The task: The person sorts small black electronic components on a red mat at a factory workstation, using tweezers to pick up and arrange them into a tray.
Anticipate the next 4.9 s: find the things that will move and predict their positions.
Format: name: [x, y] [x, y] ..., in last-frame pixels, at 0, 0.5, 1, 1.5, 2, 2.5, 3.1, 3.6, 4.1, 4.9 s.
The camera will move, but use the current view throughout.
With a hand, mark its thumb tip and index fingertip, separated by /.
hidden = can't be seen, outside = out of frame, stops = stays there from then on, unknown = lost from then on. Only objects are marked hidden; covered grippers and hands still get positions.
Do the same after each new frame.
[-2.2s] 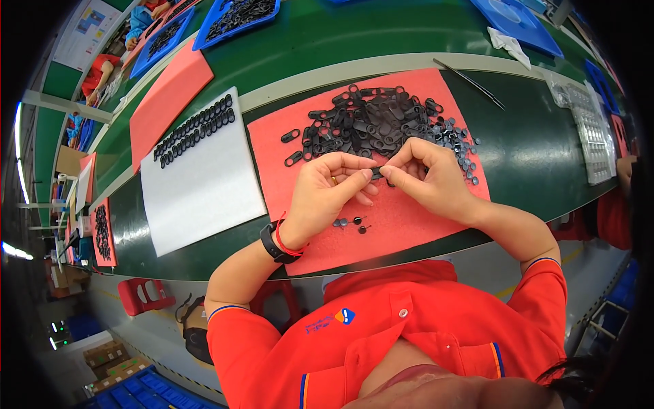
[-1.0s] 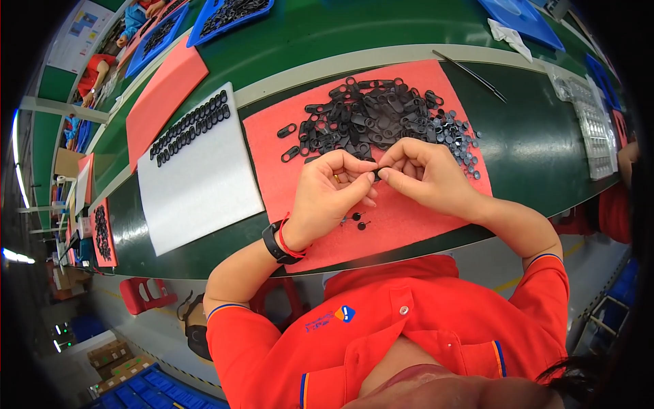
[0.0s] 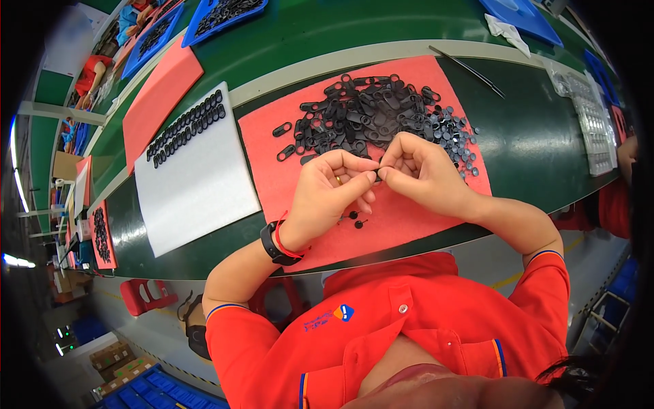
black oval plastic housing: [378, 173] [379, 170] [358, 177] [157, 115] [151, 165] stops
left hand: [371, 174]/[373, 169] [371, 173]/[371, 167] [355, 181]/[354, 175] [150, 123]/[154, 109] [146, 159]/[145, 158] [140, 144]/[142, 146] unknown
right hand: [386, 174]/[390, 169] [385, 172]/[387, 168] [369, 185]/[380, 176] [379, 195]/[375, 183] [382, 196]/[376, 188] [378, 203]/[372, 192] [377, 208]/[373, 197] [376, 209]/[372, 198] [378, 212]/[373, 200] [375, 220]/[371, 213]

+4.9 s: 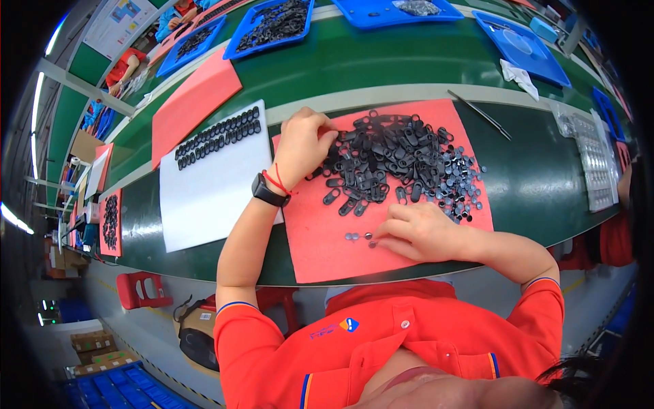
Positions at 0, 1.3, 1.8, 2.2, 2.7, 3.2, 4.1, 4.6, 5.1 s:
black oval plastic housing: hidden [389, 179] [369, 172] [371, 171] [380, 173] [386, 182] [391, 191] stops
small black disc with wires: [368, 236] hidden hidden hidden hidden [399, 182] [396, 188] [396, 190] hidden
left hand: [332, 132]/[330, 127] [383, 181]/[388, 173] [364, 175]/[367, 167] [364, 173]/[368, 165] [372, 175]/[375, 166] [377, 183]/[383, 175] [384, 193]/[389, 185] [384, 194]/[387, 190] [386, 197]/[388, 193]
right hand: [386, 241]/[383, 234] [380, 240]/[369, 229] [371, 238]/[373, 227] [368, 239]/[373, 227] [396, 238]/[394, 232] [407, 183]/[406, 177] [401, 190]/[410, 191] [399, 193]/[411, 191] [398, 200]/[403, 200]

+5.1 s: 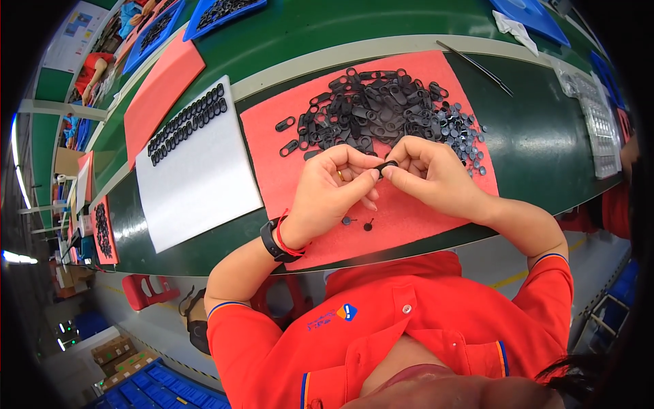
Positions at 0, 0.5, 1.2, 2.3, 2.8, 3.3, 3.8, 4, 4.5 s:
black oval plastic housing: [384, 167] [387, 172] [385, 168] hidden [306, 148] [141, 157] [153, 152] stops
left hand: [375, 172]/[378, 166] [377, 176]/[378, 172] [376, 170]/[378, 167] [380, 187]/[380, 180] [301, 147]/[307, 139] [136, 151]/[135, 149] [147, 149]/[146, 144] stops
right hand: [389, 173]/[396, 172] [391, 177]/[398, 175] [390, 173]/[394, 173] [389, 188]/[398, 182] [395, 177]/[396, 176] [387, 196]/[388, 193] [384, 199]/[386, 196] stops

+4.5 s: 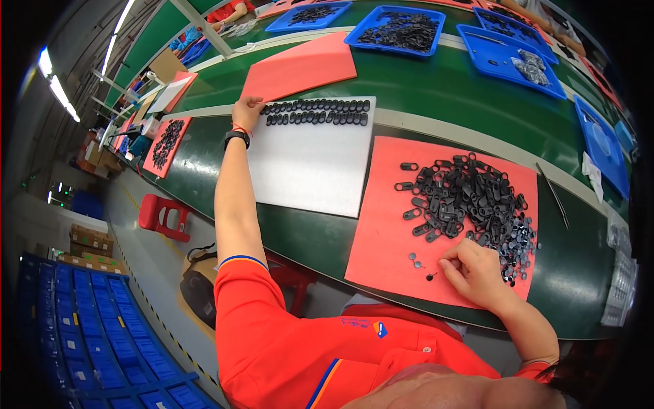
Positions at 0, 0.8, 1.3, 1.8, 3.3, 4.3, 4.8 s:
black oval plastic housing: hidden [431, 234] [420, 232] [437, 223] [453, 236] stops
small black disc with wires: [429, 277] [429, 277] [429, 278] hidden [459, 243] stops
left hand: [262, 102]/[259, 100] [422, 233]/[421, 226] [429, 237]/[426, 227] [432, 224]/[424, 218] [446, 235]/[451, 227] [445, 235]/[452, 230] [445, 238]/[449, 233]
right hand: [446, 262]/[450, 260] [435, 281]/[437, 271] [431, 288]/[433, 276] [434, 284]/[439, 277] [461, 250]/[465, 245] [460, 245]/[466, 247] [460, 244]/[466, 248]

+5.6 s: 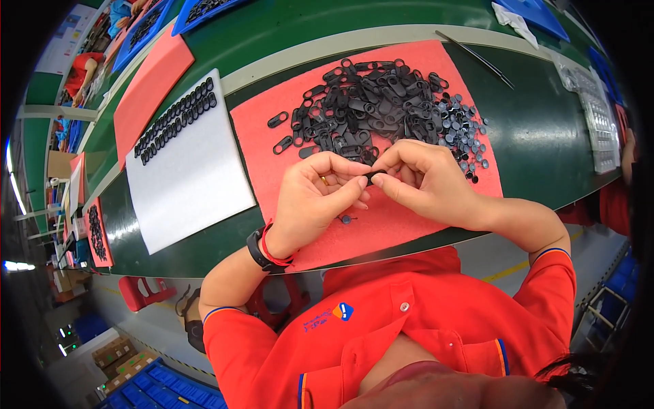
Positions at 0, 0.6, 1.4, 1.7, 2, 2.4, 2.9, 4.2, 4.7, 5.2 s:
black oval plastic housing: [374, 176] [381, 173] [379, 176] [380, 178] [378, 173] [384, 177] [295, 139] [132, 158] stops
left hand: [362, 179]/[363, 171] [368, 179]/[369, 169] [370, 177]/[367, 174] [371, 180]/[367, 178] [368, 175]/[366, 172] [375, 181]/[372, 178] [288, 143]/[294, 134] [136, 150]/[133, 151] [131, 148]/[129, 150] [243, 117]/[240, 107]
right hand: [382, 180]/[383, 170] [386, 178]/[391, 173] [384, 180]/[389, 176] [384, 182]/[390, 178] [381, 178]/[387, 174] [385, 182]/[393, 177] [386, 174]/[387, 174] [377, 196]/[379, 193] [377, 199]/[378, 198] [382, 220]/[364, 216]

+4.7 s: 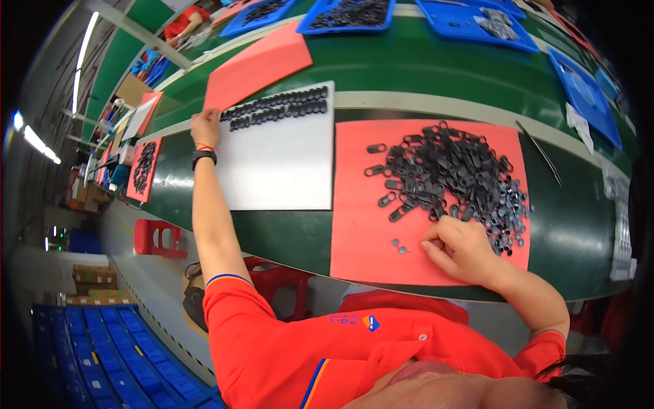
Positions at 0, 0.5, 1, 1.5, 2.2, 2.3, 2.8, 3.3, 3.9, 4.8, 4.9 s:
black oval plastic housing: [376, 148] [376, 148] [375, 145] [365, 140] [430, 210] [430, 213] [434, 211] [434, 215] [434, 218] [436, 226] [437, 226]
small gray disc with wires: [403, 249] [403, 249] [403, 249] [415, 242] [436, 229] [437, 226] [443, 213] [441, 215] hidden hidden hidden
left hand: [218, 110]/[215, 110] [350, 132]/[351, 122] [372, 146]/[368, 135] [362, 144]/[358, 136] [426, 215]/[431, 205] [425, 214]/[429, 203] [425, 211]/[431, 204] [426, 215]/[430, 210] [426, 218]/[429, 212] [428, 227]/[428, 224] [428, 227]/[428, 224]
right hand: [430, 242]/[431, 241] [427, 261]/[415, 251] [423, 258]/[421, 242] [413, 261]/[418, 253] [440, 240]/[443, 233] [441, 235]/[445, 228] [447, 220]/[452, 217] [446, 219]/[452, 220] [444, 220]/[454, 222] [440, 231]/[443, 230] [439, 232]/[444, 232]

